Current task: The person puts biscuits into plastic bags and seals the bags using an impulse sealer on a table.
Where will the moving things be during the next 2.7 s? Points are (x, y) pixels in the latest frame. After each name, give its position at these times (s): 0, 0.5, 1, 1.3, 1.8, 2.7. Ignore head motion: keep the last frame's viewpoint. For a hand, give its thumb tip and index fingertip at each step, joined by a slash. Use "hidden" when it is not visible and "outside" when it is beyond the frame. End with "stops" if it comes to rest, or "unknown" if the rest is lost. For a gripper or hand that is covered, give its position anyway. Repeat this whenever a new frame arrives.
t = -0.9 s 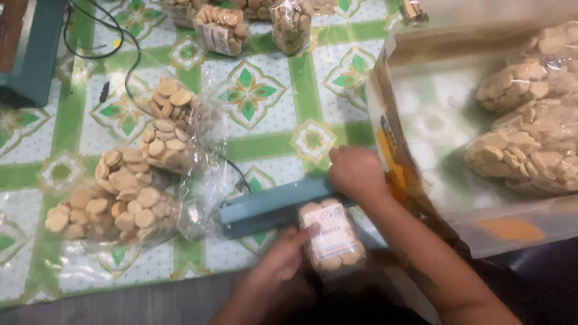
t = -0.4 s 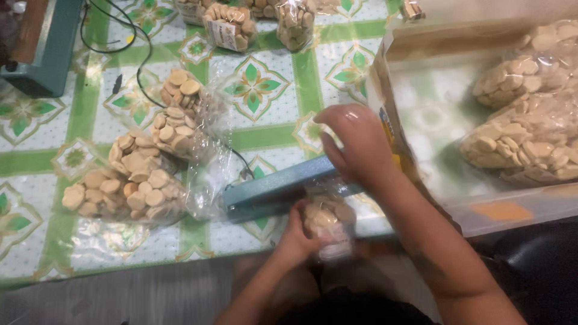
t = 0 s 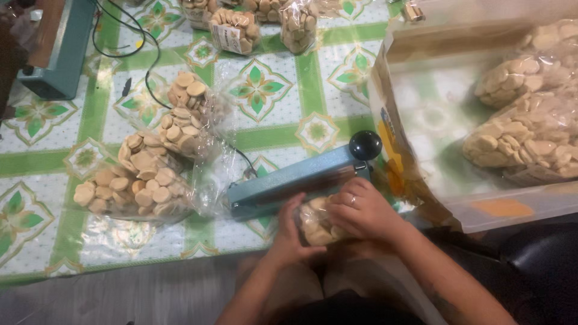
left hand: (325, 247)/(296, 199) (318, 224)/(319, 220) (311, 228)/(310, 227) (314, 230)/(314, 228) (302, 230)/(307, 221) (298, 228)/(288, 218)
right hand: (331, 221)/(331, 212) (329, 220)/(324, 215) (339, 224)/(330, 218) (337, 224)/(328, 215) (350, 212)/(352, 202) (343, 216)/(344, 208)

